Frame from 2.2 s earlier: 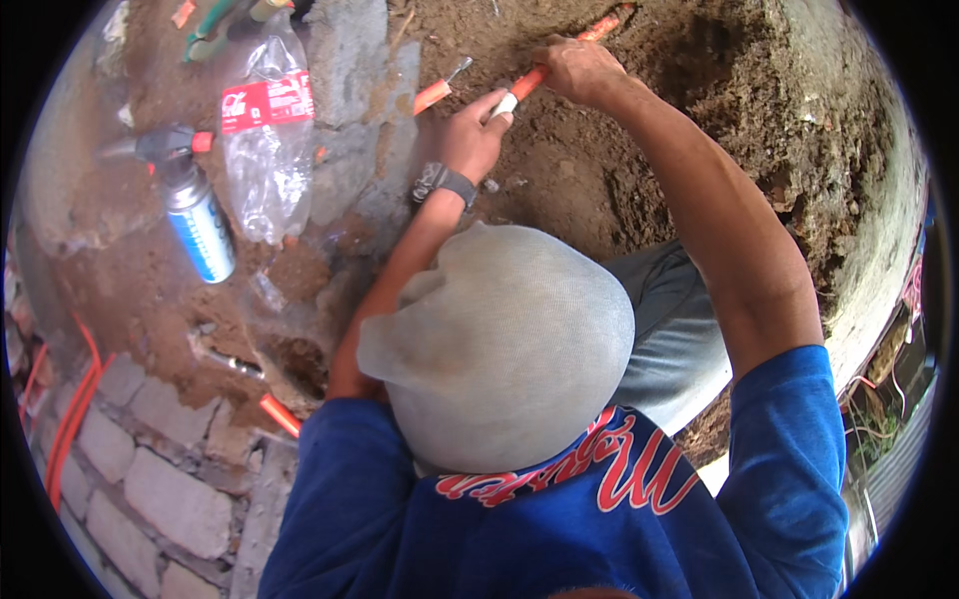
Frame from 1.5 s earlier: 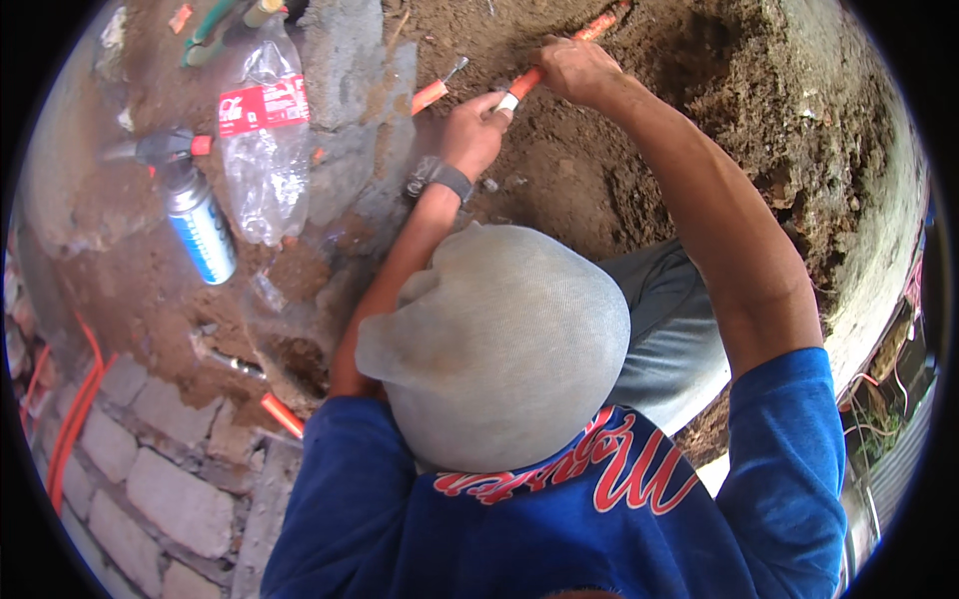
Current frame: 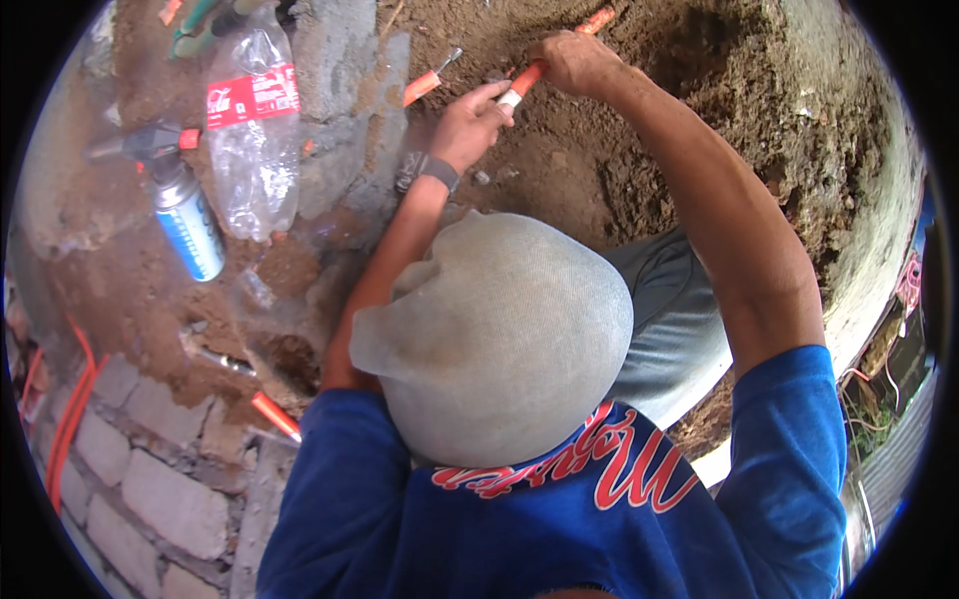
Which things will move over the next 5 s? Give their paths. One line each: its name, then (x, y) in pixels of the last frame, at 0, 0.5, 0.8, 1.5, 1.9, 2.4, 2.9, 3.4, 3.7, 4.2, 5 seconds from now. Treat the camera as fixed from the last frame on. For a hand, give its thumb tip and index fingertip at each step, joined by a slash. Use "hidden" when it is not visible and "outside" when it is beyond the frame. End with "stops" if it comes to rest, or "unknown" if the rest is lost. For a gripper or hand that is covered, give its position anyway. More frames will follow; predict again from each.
white plastic pipe: (508, 102) (500, 98) (503, 99) (502, 96) (497, 98) (503, 105) (506, 98) (504, 98) (496, 117) (505, 101) (497, 119)
right hand: (545, 70)/(539, 60) (544, 64)/(532, 56) (535, 79)/(527, 64) (516, 86)/(516, 77) (523, 79)/(510, 71) (526, 84)/(532, 71) (534, 77)/(531, 74) (535, 79)/(533, 76) (531, 80)/(531, 75) stops

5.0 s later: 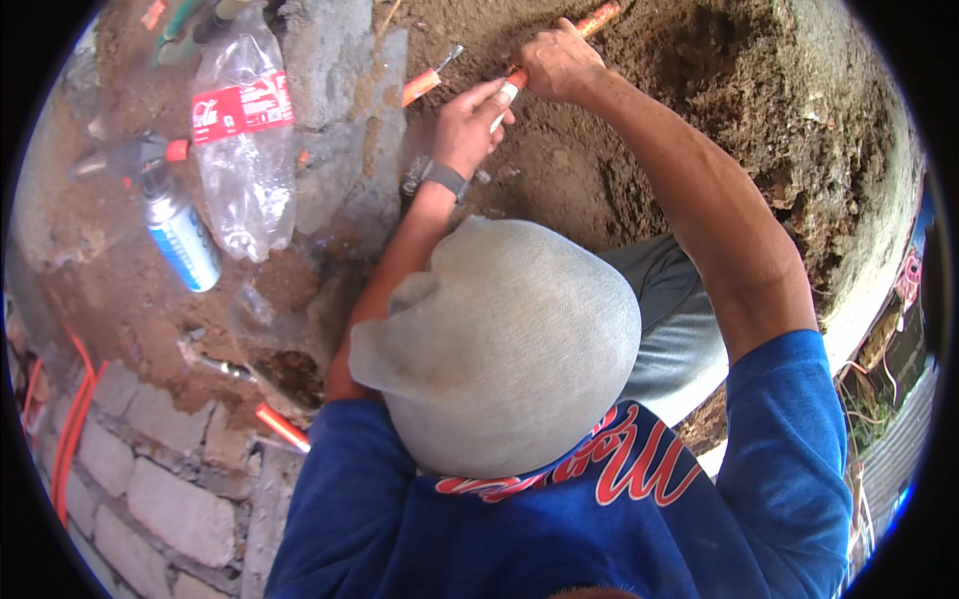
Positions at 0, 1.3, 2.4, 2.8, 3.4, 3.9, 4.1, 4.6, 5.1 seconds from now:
white plastic pipe: (498, 117) (501, 95) (466, 165) (467, 165) (506, 95) (467, 160) (468, 159) (507, 98) (498, 88)
left hand: (506, 97)/(509, 86) (507, 99)/(500, 89) (504, 98)/(508, 91) (508, 94)/(508, 107) (514, 92)/(508, 110) (510, 93)/(513, 105) (512, 95)/(513, 102) (513, 96)/(513, 91) (505, 96)/(505, 92)

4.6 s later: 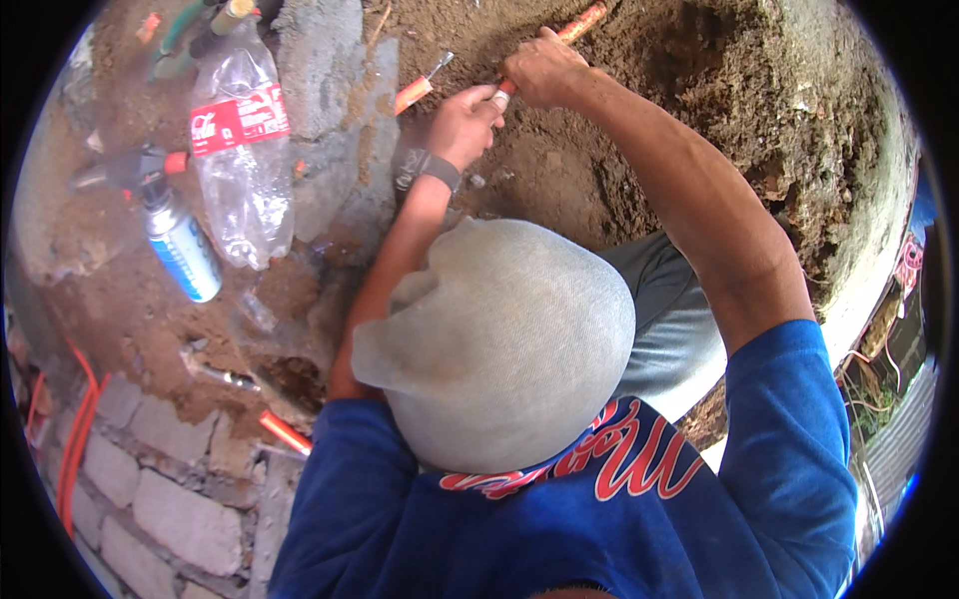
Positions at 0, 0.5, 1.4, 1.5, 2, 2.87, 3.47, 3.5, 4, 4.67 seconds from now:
white plastic pipe: (499, 102) (490, 93) (461, 171) (457, 168) (494, 104) (486, 101) (461, 167) (460, 168) (489, 103) (459, 173)
left hand: (505, 100)/(505, 95) (497, 100)/(497, 96) (495, 98)/(496, 96) (495, 97)/(498, 96) (498, 102)/(490, 94) (493, 106)/(489, 97) (501, 107)/(505, 121) (502, 106)/(505, 121) (494, 103)/(489, 95) (495, 109)/(503, 116)
right hand: (528, 89)/(522, 86) (507, 79)/(503, 71) (565, 22)/(530, 35) (566, 22)/(531, 35) (568, 23)/(534, 36) (567, 22)/(531, 34) (572, 27)/(538, 40) (572, 27)/(538, 41) (568, 22)/(533, 35) (575, 26)/(542, 43)

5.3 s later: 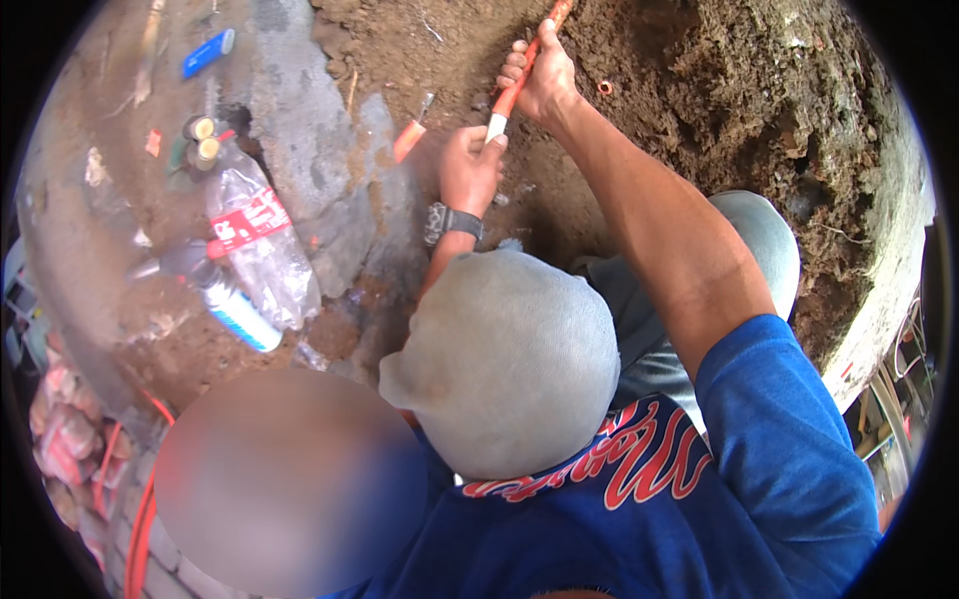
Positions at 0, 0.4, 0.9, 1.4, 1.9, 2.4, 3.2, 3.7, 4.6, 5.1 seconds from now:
white plastic pipe: (494, 130) (504, 131) (497, 195) (489, 192) (493, 191) (501, 127) (503, 128) (506, 128) (491, 187) (495, 189)
left hand: (502, 136)/(494, 131) (508, 138)/(501, 130) (515, 134)/(519, 134) (507, 118)/(510, 111) (500, 117)/(512, 118) (501, 130)/(493, 108) (503, 127)/(508, 122) (510, 126)/(511, 123) (496, 133)/(517, 144) (498, 131)/(520, 140)
right hand: (550, 22)/(519, 47) (551, 24)/(526, 52) (553, 24)/(529, 53) (547, 23)/(520, 51) (550, 23)/(518, 51) (548, 34)/(514, 62) (550, 36)/(521, 66) (547, 36)/(518, 65) (505, 83)/(509, 105) (507, 84)/(506, 105)

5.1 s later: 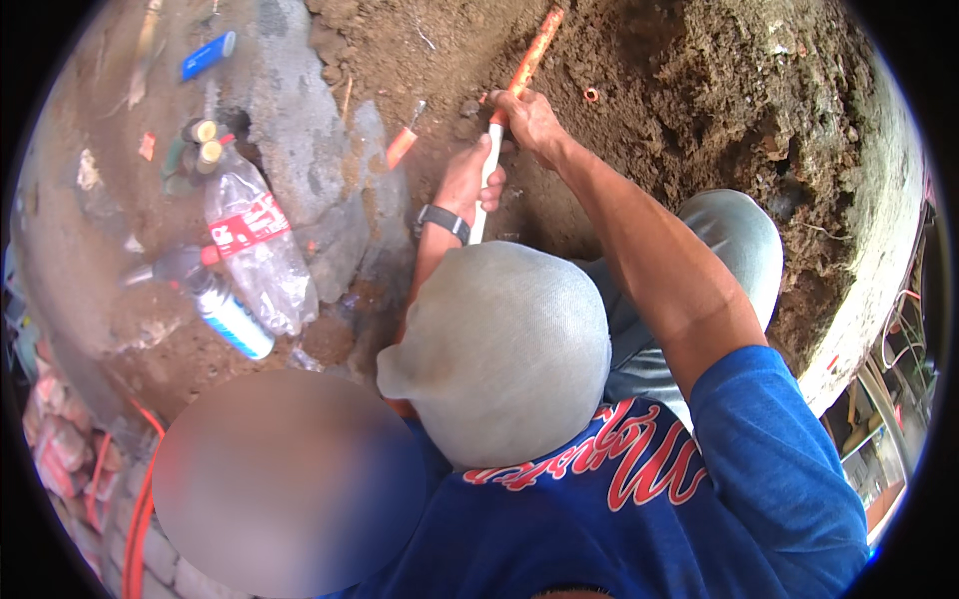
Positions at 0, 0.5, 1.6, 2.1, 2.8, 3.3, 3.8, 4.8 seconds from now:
white plastic pipe: (484, 195) (496, 135) (491, 133) (500, 133) (485, 133) (490, 131) (458, 181) (453, 178)
orange conduit pipe: (526, 66) (529, 66) (530, 56) (536, 61) (526, 61) (528, 59) (521, 59) (511, 49)
left hand: (488, 137)/(508, 147) (492, 139)/(499, 142) (485, 130)/(493, 145) (489, 128)/(496, 141) (493, 134)/(474, 118) (512, 124)/(492, 126) (490, 109)/(486, 128) (511, 55)/(507, 82)
right hand: (497, 91)/(495, 112) (497, 96)/(499, 117) (489, 100)/(496, 113) (490, 100)/(499, 117) (515, 60)/(499, 82) (521, 54)/(505, 78) (524, 115)/(498, 134) (468, 152)/(442, 181)

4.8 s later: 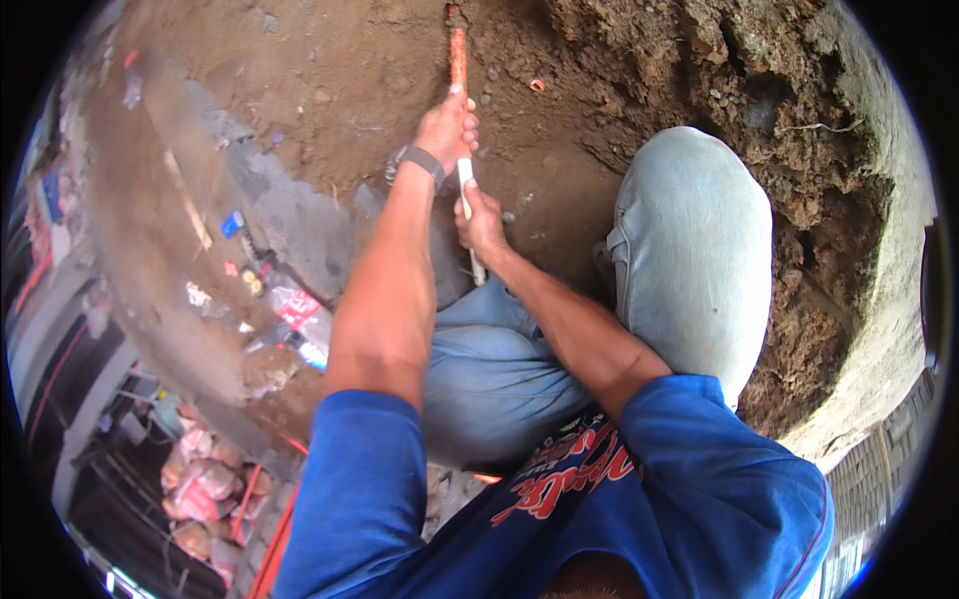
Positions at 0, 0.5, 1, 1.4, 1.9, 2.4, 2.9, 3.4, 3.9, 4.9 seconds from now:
white plastic pipe: (469, 205) (470, 217) (463, 201) (466, 195) (469, 191) (455, 236) stops
orange conduit pipe: (458, 78) (458, 93) (452, 94) (455, 91) (458, 93) (467, 106) stops
butane torch with blue and white canister: (303, 349) (303, 349) (303, 349) (303, 349) (303, 349) (303, 349) (315, 325) (301, 339) (203, 456) (339, 258)
blue lighter: (232, 225) (232, 225) (232, 225) (232, 225) (232, 225) (232, 225) (232, 225) (236, 213) (246, 115) (321, 45)
left hand: (458, 84)/(472, 107) (447, 91)/(475, 115) (459, 156)/(463, 146) (465, 165)/(463, 154) (480, 152)/(461, 153) (292, 371)/(277, 356) (318, 326)/(273, 337) (305, 342)/(267, 352) (183, 529)/(149, 485) (185, 274)/(224, 215)
right hand: (471, 180)/(459, 212) (472, 195)/(458, 224) (464, 201)/(456, 230) (464, 202)/(458, 225) (477, 183)/(485, 197) (419, 325)/(430, 310) (247, 225)/(273, 201) (240, 199)/(236, 182) (283, 122)/(257, 101) outside/(343, 57)

